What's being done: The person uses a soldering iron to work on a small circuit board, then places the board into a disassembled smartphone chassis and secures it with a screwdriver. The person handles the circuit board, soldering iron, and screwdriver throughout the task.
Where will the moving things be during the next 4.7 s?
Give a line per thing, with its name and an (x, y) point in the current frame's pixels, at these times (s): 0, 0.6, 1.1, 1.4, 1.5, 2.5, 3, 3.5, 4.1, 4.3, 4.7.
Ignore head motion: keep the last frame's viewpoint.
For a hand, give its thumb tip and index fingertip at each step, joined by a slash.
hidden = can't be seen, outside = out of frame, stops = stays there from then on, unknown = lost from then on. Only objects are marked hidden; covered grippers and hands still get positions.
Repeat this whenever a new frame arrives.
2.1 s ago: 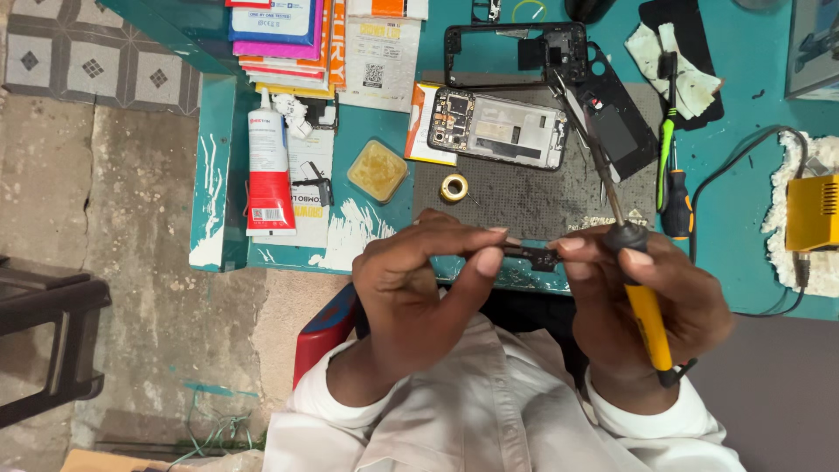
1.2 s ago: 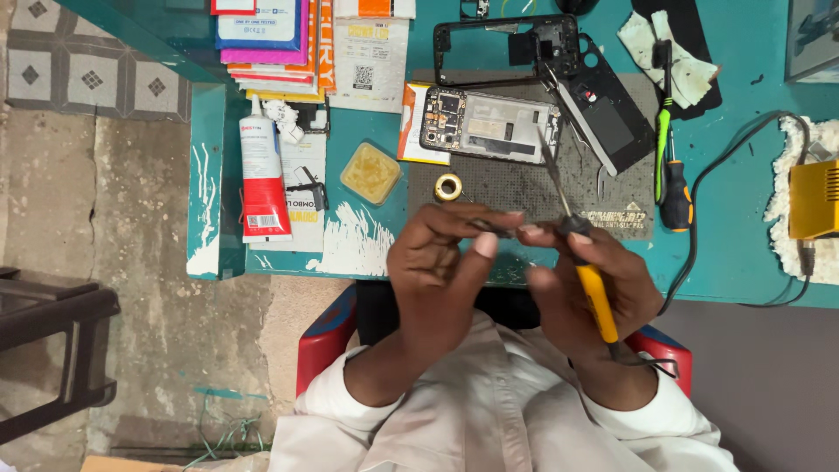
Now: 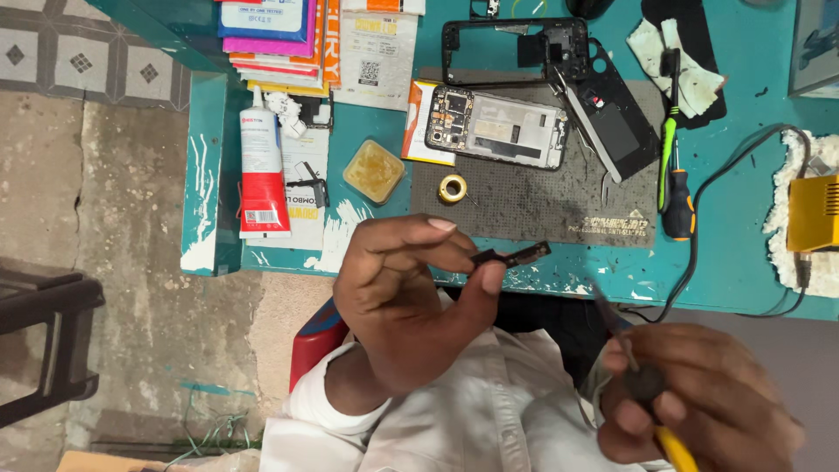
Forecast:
small black circuit board: (511, 257) (526, 266) (532, 270) (532, 271) (532, 270) (529, 274) (529, 278) stops
left hand: (494, 271)/(438, 235) (508, 277)/(447, 240) (515, 283)/(454, 245) (515, 282)/(453, 239) (514, 282)/(452, 240) (512, 287)/(450, 246) (511, 290)/(453, 253) (511, 293)/(453, 257) stops
right hand: (615, 402)/(664, 389) (616, 407)/(659, 385) (617, 422)/(654, 383) (625, 416)/(653, 381) (624, 415)/(652, 380) (610, 414)/(650, 380) (612, 419)/(649, 385) (605, 419)/(648, 383) (606, 421)/(648, 383) (606, 418)/(646, 383) (613, 425)/(648, 388)

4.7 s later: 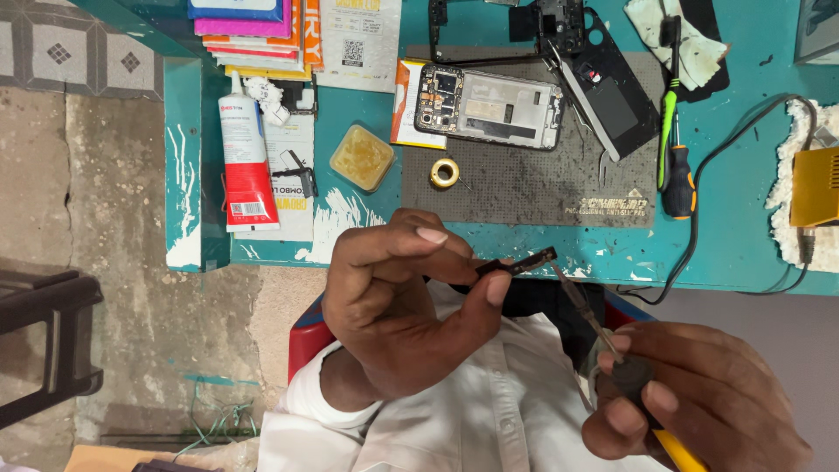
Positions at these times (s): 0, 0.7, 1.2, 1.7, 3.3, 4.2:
small black circuit board: (516, 264) (515, 269) (514, 273) (514, 274) (516, 281) (517, 283)
right hand: (612, 414)/(649, 374) (611, 411)/(648, 381) (606, 419)/(644, 381) (631, 402)/(648, 379) (617, 420)/(649, 386) (622, 421)/(649, 389)

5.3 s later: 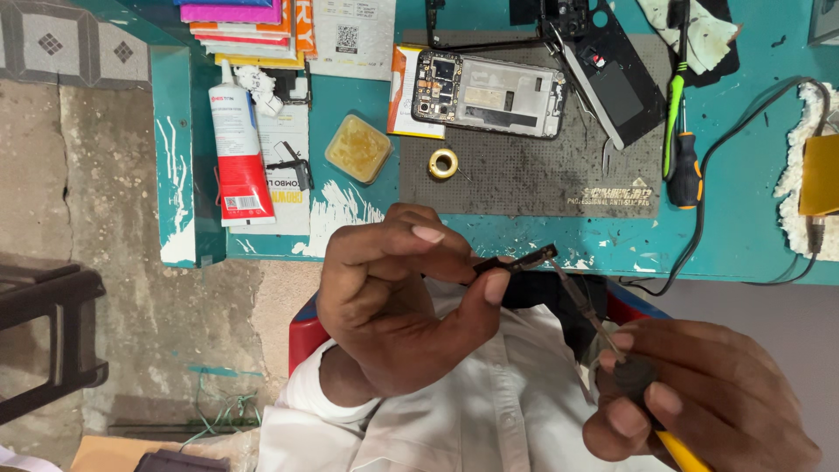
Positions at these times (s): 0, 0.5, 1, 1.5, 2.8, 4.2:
small black circuit board: (516, 261) (517, 262) (523, 274) (519, 180) (551, 234) (486, 224)
yellow-handled soldering iron: (633, 375) (633, 377) (636, 383) (661, 284) (618, 245) (611, 246)
left hand: (499, 275)/(425, 235) (499, 276)/(425, 236) (506, 282)/(437, 247) (498, 198)/(456, 160) (543, 258)/(524, 228) (489, 240)/(485, 201)
right hand: (629, 403)/(653, 375) (608, 412)/(652, 376) (641, 398)/(682, 387) (660, 292)/(679, 276) (614, 248)/(626, 241) (609, 249)/(624, 244)

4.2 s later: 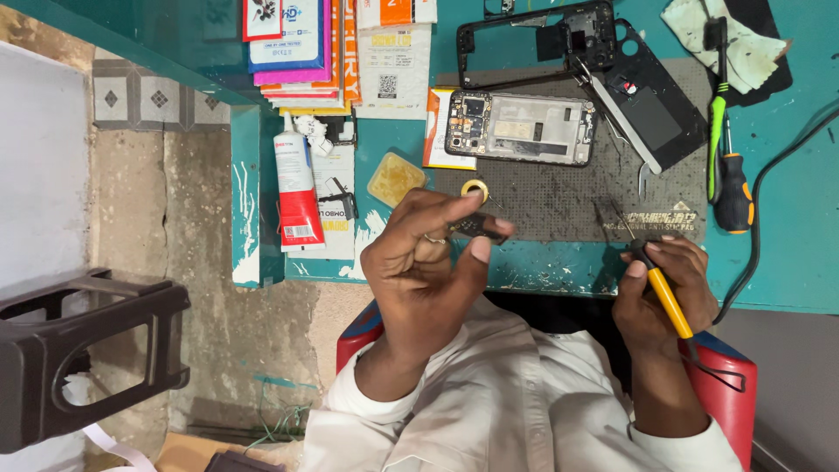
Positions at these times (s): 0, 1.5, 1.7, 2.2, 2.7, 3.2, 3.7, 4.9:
small black circuit board: (478, 227) (466, 283) (467, 290) (479, 294) (490, 294) stops
yellow-handled soldering iron: (641, 252) (699, 347) (684, 341) (666, 328) (662, 321) (661, 322) (664, 320) (688, 343)
left hand: (485, 243)/(473, 203) (455, 291)/(443, 268) (456, 298)/(442, 271) (467, 305)/(450, 285) (476, 304)/(461, 288) stops
right hand: (639, 255)/(656, 250) (719, 349)/(711, 345) (696, 343)/(698, 339) (677, 323)/(678, 322) (668, 313)/(673, 315) (670, 314)/(673, 316) (670, 313)/(675, 314) (709, 350)/(698, 342)

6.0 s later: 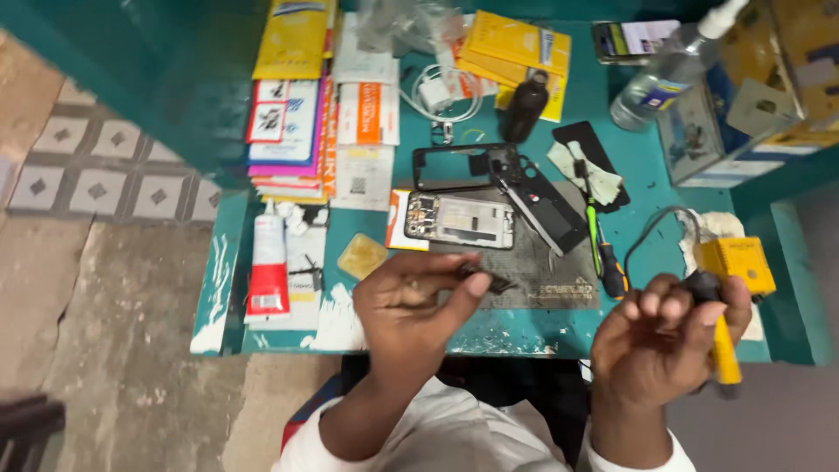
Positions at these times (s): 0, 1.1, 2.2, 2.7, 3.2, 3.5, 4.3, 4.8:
small black circuit board: (485, 278) (520, 299) (522, 304) (495, 294) (453, 288) (458, 281) (477, 300) (481, 305)
yellow-handled soldering iron: (703, 288) (597, 295) (594, 300) (602, 297) (619, 284) (644, 328) (608, 410) (594, 404)
left hand: (474, 286)/(453, 263) (513, 325)/(491, 276) (515, 329)/(503, 300) (495, 314)/(486, 297) (456, 304)/(445, 286) (462, 298)/(442, 285) (486, 319)/(457, 304) (490, 324)/(460, 304)
right hand: (712, 325)/(712, 300) (540, 325)/(610, 295) (538, 325)/(608, 298) (629, 344)/(624, 290) (651, 302)/(623, 286) (655, 354)/(665, 319) (592, 412)/(631, 412) (567, 415)/(607, 409)

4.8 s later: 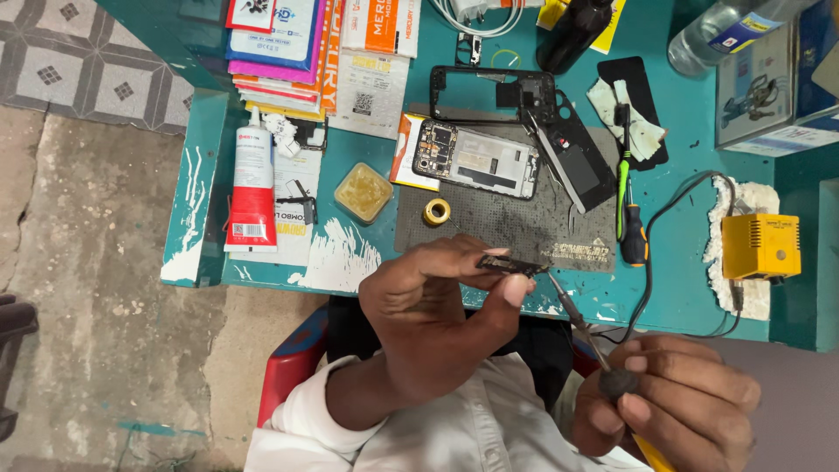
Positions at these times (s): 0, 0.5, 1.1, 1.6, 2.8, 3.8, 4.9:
small black circuit board: (513, 265) (512, 266) (517, 270) (518, 274) (519, 281) stops
yellow-handled soldering iron: (617, 383) (621, 393) (618, 386) (622, 387) (621, 392) (621, 393) (629, 397)
left hand: (519, 287)/(489, 262) (519, 288)/(485, 265) (522, 292)/(489, 274) (525, 297)/(492, 278) (530, 305)/(498, 285) stops
right hand: (583, 389)/(633, 391) (597, 386)/(636, 397) (600, 385)/(640, 392) (603, 389)/(639, 388) (608, 393)/(640, 399) (608, 403)/(638, 400) (606, 408)/(643, 405)

